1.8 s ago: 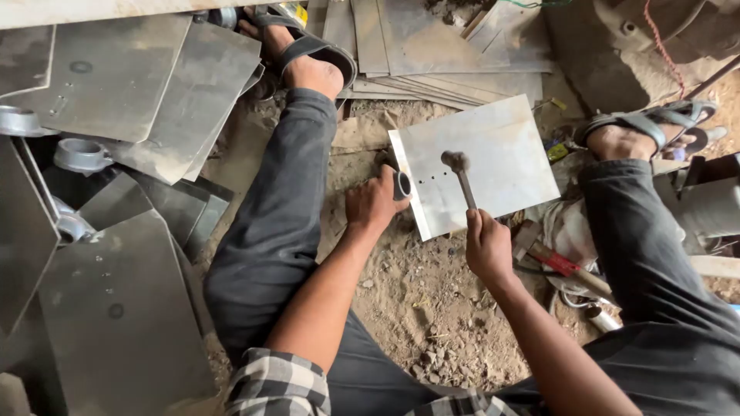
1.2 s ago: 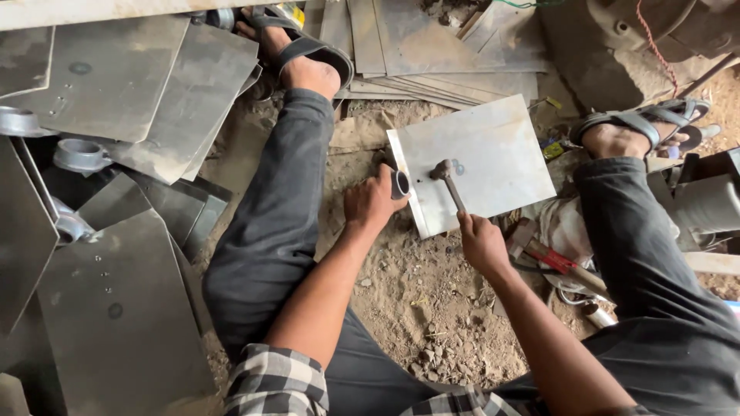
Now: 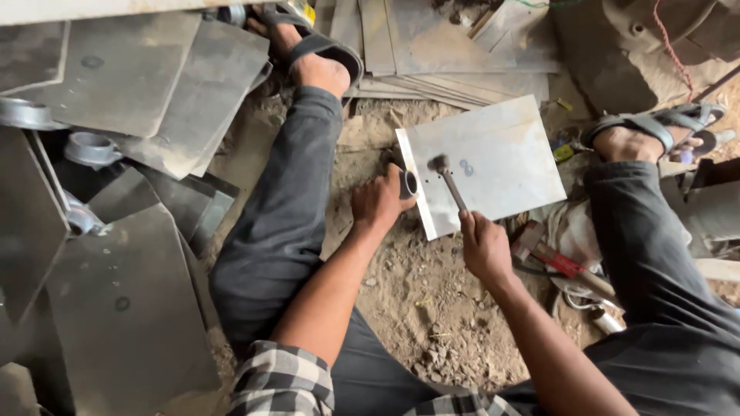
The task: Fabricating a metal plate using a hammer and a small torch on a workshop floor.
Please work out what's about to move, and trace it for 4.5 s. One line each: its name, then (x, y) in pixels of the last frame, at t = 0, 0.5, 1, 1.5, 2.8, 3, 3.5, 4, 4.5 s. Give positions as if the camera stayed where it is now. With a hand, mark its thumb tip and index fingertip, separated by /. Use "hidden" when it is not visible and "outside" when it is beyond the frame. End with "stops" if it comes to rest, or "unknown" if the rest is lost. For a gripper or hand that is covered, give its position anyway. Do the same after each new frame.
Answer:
small metal-handled hammer: (452, 188) (444, 201) (455, 188) (445, 199) (477, 178) (464, 193) (473, 182) (462, 195) (469, 182)
right hand: (465, 212)/(465, 236) (456, 221)/(457, 243) (467, 212)/(466, 238) (455, 219)/(459, 241) (485, 206)/(479, 232) (473, 213)/(471, 240) (484, 206)/(477, 233) (469, 212)/(470, 236) (483, 209)/(477, 236)

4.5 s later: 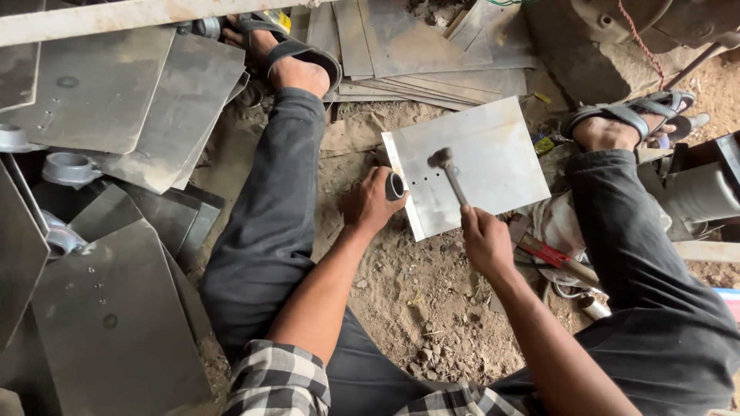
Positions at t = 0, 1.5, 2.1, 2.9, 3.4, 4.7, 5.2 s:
right hand: (469, 208)/(465, 235) (459, 212)/(455, 230) (460, 209)/(463, 232) (471, 208)/(476, 173) (458, 222)/(457, 192) (460, 218)/(463, 183) (473, 209)/(471, 177)

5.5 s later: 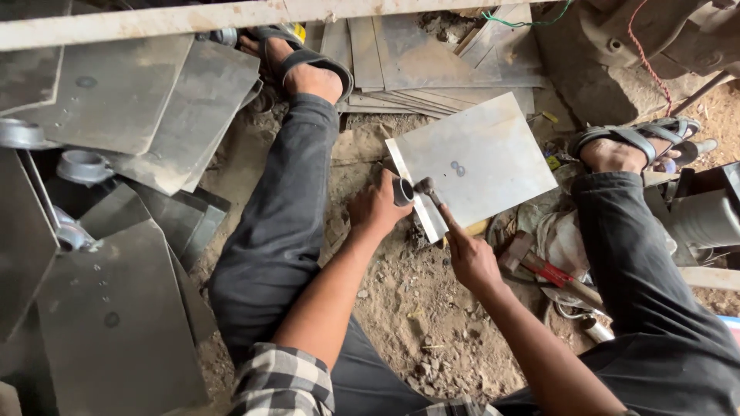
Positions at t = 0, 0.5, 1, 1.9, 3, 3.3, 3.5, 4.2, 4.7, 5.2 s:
small metal-handled hammer: (439, 207) (460, 193) (454, 194) (461, 191) (458, 194) (463, 197) (488, 179) (473, 184) (486, 176) (465, 196)
right hand: (450, 233)/(446, 206) (466, 222)/(460, 198) (462, 228)/(457, 205) (475, 222)/(472, 195) (471, 230)/(467, 206) (469, 231)/(468, 203) (488, 220)/(497, 189) (484, 221)/(485, 195) (494, 217)/(497, 186) (476, 230)/(475, 202)

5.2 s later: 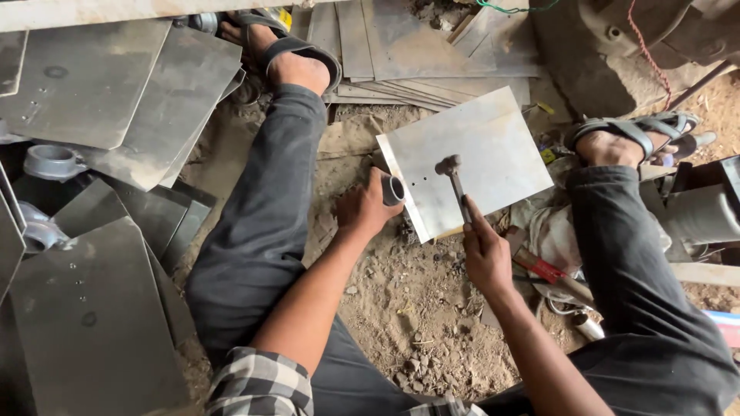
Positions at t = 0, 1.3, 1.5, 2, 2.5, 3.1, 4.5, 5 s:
small metal-handled hammer: (459, 193) (466, 180) (459, 196) (484, 172) (471, 190) (487, 183) (451, 265) (411, 295)
right hand: (470, 229)/(470, 199) (473, 220)/(472, 194) (467, 230)/(469, 207) (486, 215)/(493, 183) (478, 225)/(483, 196) (489, 226)/(493, 196) (472, 289)/(469, 252) (441, 298)/(426, 289)

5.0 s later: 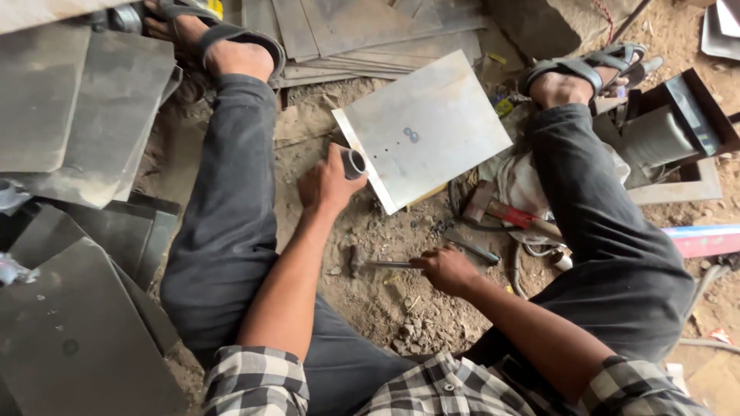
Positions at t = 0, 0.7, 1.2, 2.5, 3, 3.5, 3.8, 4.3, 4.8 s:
shiny metal hoe blade with ring socket: (421, 131) (401, 131) (405, 135) (405, 130) stops
flat metal file: (472, 247) (460, 239) (463, 238) (395, 172) (381, 161) (379, 152) (374, 171) (383, 188) (383, 188)
left hand: (364, 175)/(340, 155) (343, 180)/(325, 159) (352, 184)/(328, 162) (346, 182)/(332, 169) (344, 184)/(337, 170) (349, 181)/(335, 168) stops
right hand: (419, 263)/(404, 258) (475, 248)/(479, 243) (471, 256)/(478, 250) (410, 192)/(387, 160) (400, 178)/(372, 148) (397, 166)/(376, 144) (394, 191)/(370, 164) (404, 208)/(379, 180) (407, 211)/(383, 188)

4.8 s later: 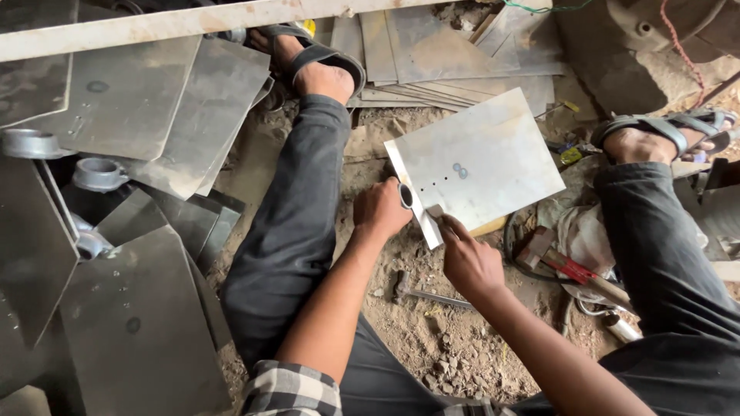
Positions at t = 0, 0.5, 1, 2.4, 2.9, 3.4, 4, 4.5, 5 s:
flat metal file: (443, 221) (441, 214) (440, 208) (446, 199) (433, 194) (434, 197) (436, 188) (430, 182) (456, 210)
right hand: (462, 246)/(440, 220) (457, 239)/(439, 212) (453, 225)/(434, 205) (465, 210)/(451, 202) (451, 200)/(440, 193) (449, 206)/(436, 196) (455, 188)/(447, 184) (451, 184)/(439, 180) (459, 222)/(443, 197)

